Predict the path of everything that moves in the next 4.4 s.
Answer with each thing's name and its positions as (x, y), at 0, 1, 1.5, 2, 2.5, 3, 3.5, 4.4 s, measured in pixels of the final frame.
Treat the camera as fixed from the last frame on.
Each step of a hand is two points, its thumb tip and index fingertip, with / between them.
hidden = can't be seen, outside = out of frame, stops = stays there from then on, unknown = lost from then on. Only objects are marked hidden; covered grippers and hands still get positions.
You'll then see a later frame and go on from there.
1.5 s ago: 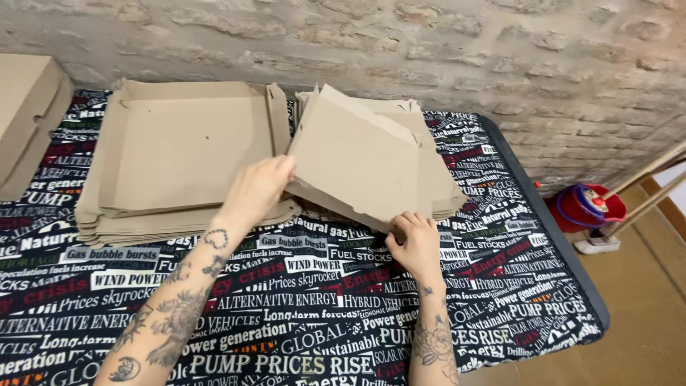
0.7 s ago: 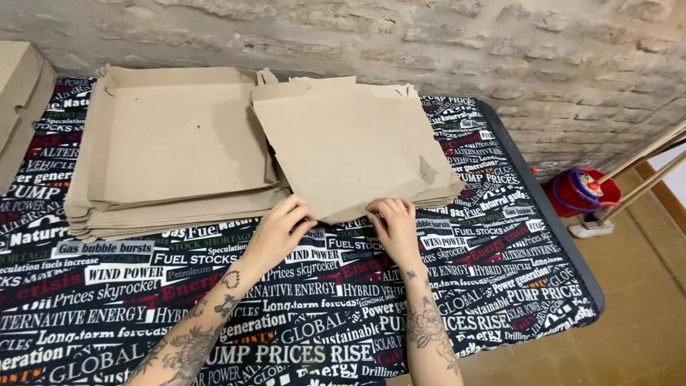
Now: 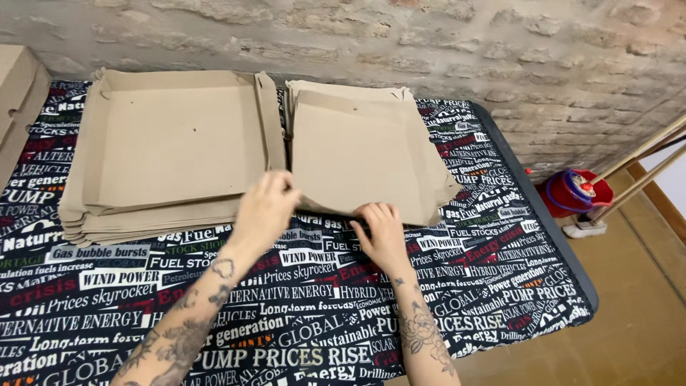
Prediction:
brown cardboard pizza box lid: (356, 155) (346, 160) (350, 158) (354, 161) (365, 161) (369, 158) (371, 165) (376, 168)
left hand: (292, 199)/(297, 203) (337, 245)/(333, 236) (318, 233)/(318, 229) (320, 238)/(326, 235) (326, 235)/(327, 235) (324, 214)/(317, 215) (325, 221)/(321, 218) (329, 250)/(326, 246)
right hand: (357, 223)/(356, 217) (374, 219)/(373, 220) (376, 211)/(372, 214) (374, 213)/(374, 218) (375, 214)/(374, 216) (367, 215)/(366, 213) (434, 204)/(446, 198) (450, 203)/(458, 215)

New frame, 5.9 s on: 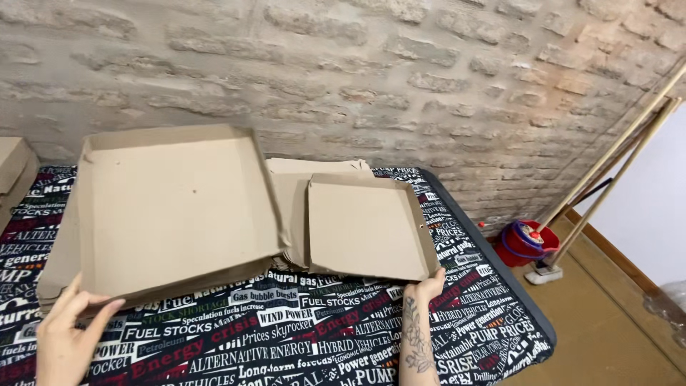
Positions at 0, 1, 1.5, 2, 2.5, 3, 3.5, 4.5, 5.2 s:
brown cardboard pizza box lid: (367, 227) (285, 139) (261, 219) (266, 221) (258, 227) (258, 227) (256, 224) (280, 220) outside
brown cardboard pizza box base: (180, 209) (274, 237) (264, 281) (265, 284) (263, 286) hidden hidden hidden hidden
left hand: (117, 304)/(113, 304) (228, 302)/(224, 304) (202, 304)/(193, 279) (208, 301)/(186, 286) (202, 302)/(184, 291) (197, 300)/(183, 286) (195, 303)/(152, 274) (218, 307)/(184, 277) outside
right hand: (442, 266)/(436, 259) (297, 144)/(291, 139) (177, 289)/(174, 270) (318, 266)/(339, 220) (336, 285)/(332, 222) (326, 276)/(330, 235) (328, 271)/(330, 249) (357, 256)/(353, 239) (339, 263)/(344, 247)

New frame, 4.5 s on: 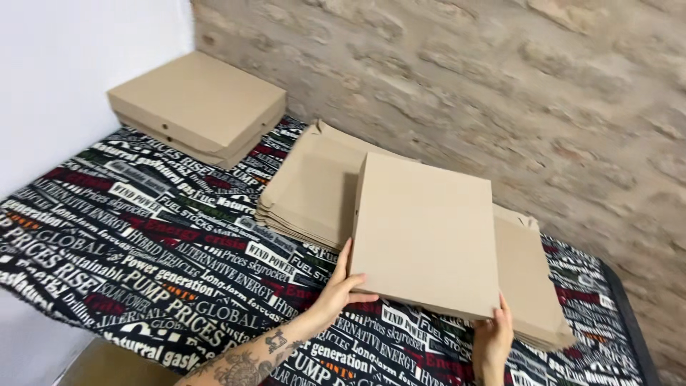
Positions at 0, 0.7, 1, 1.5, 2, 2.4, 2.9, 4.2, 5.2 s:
brown cardboard pizza box lid: (426, 233) (199, 94) (227, 93) stops
brown cardboard pizza box base: (316, 184) (316, 184) (316, 184) (316, 184) (316, 184) (370, 191) (437, 221) (461, 250) (466, 259)
left hand: (364, 277)/(348, 238) (231, 148)/(191, 145) (227, 135)/(196, 128) (356, 225)/(356, 207) (382, 264)/(380, 246) (387, 256)/(380, 247) (394, 279)/(398, 285) (369, 284)/(368, 281) (357, 285)/(377, 271)
right hand: (496, 309)/(496, 291) (470, 305)/(482, 292) (464, 305)/(473, 290) (433, 298)/(438, 286) (441, 305)/(442, 294) (435, 306)/(437, 294) (447, 303)/(474, 283) (421, 304)/(425, 315) (413, 308)/(416, 313)

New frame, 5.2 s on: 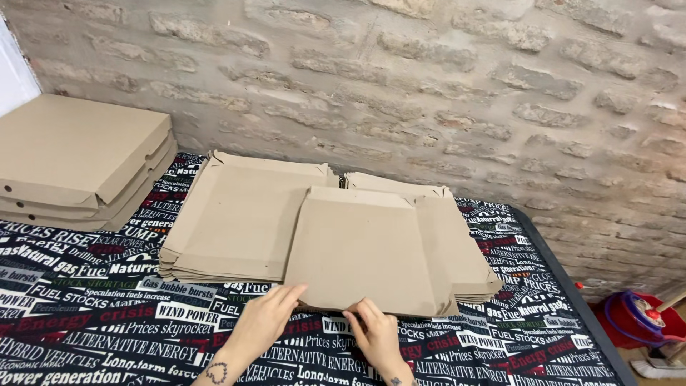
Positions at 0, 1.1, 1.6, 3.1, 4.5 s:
brown cardboard pizza box base: (361, 252) (336, 242) (341, 232) (328, 233) (360, 246)
left hand: (287, 309)/(304, 287) (261, 287)/(256, 280) (317, 320)/(322, 283) (252, 275)/(249, 274) (291, 297)/(290, 296)
right hand: (346, 312)/(350, 315) (394, 298)/(407, 312) (362, 305)/(362, 310) (377, 305)/(383, 290) (353, 313)/(353, 312)

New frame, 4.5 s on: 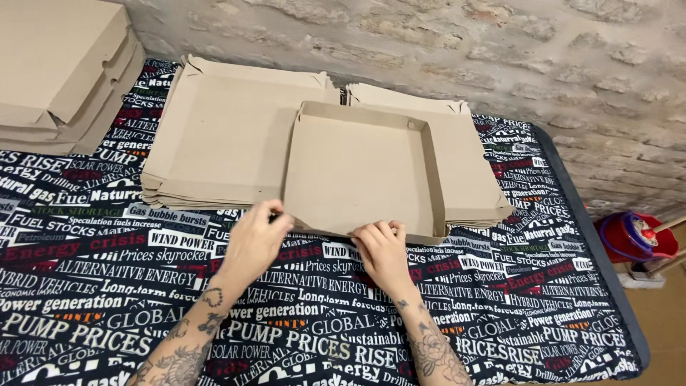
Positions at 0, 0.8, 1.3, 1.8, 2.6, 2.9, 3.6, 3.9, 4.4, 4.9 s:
brown cardboard pizza box base: (362, 172) (335, 169) (356, 166) (324, 159) (247, 137) (223, 137) stops
brown cardboard pizza box lid: (463, 161) (463, 161) (463, 161) (463, 161) (431, 159) (429, 163) (354, 158) (361, 165) (360, 165) (318, 164)
left hand: (288, 224)/(288, 223) (320, 260)/(312, 243) (295, 229)/(292, 229) (248, 206)/(239, 193) (183, 194)/(180, 182) (291, 213)/(298, 190) (295, 207)/(294, 204) (301, 212)/(295, 211) (294, 207)/(291, 205) (331, 243)/(341, 225)
right hand: (355, 239)/(354, 239) (357, 246)/(354, 237) (376, 227)/(373, 226) (378, 227)/(383, 223) (403, 214)/(400, 208) (410, 217)/(405, 215) (376, 223)/(378, 223) (376, 223)/(377, 226) (373, 227)/(377, 227) (349, 249)/(358, 254)

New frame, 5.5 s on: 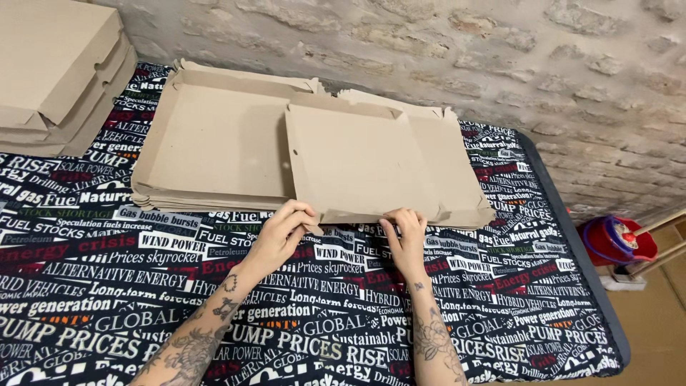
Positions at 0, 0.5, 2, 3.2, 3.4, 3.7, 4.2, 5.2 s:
brown cardboard pizza box lid: (359, 163) (361, 169) (358, 173) (355, 162) (349, 162) (334, 161) (347, 167) (370, 163)
left hand: (311, 229)/(316, 228) (302, 219)/(299, 219) (276, 201)/(277, 193) (300, 220)/(301, 219) (288, 213)/(289, 213) (299, 220)/(305, 209) (328, 257)/(320, 247) (326, 237)/(324, 237)
right hand: (381, 221)/(380, 221) (359, 232)/(359, 232) (375, 254)/(377, 248) (378, 226)/(376, 226) (372, 231)/(372, 227) (357, 246)/(357, 247) (373, 236)/(370, 234) (375, 227)/(370, 220)

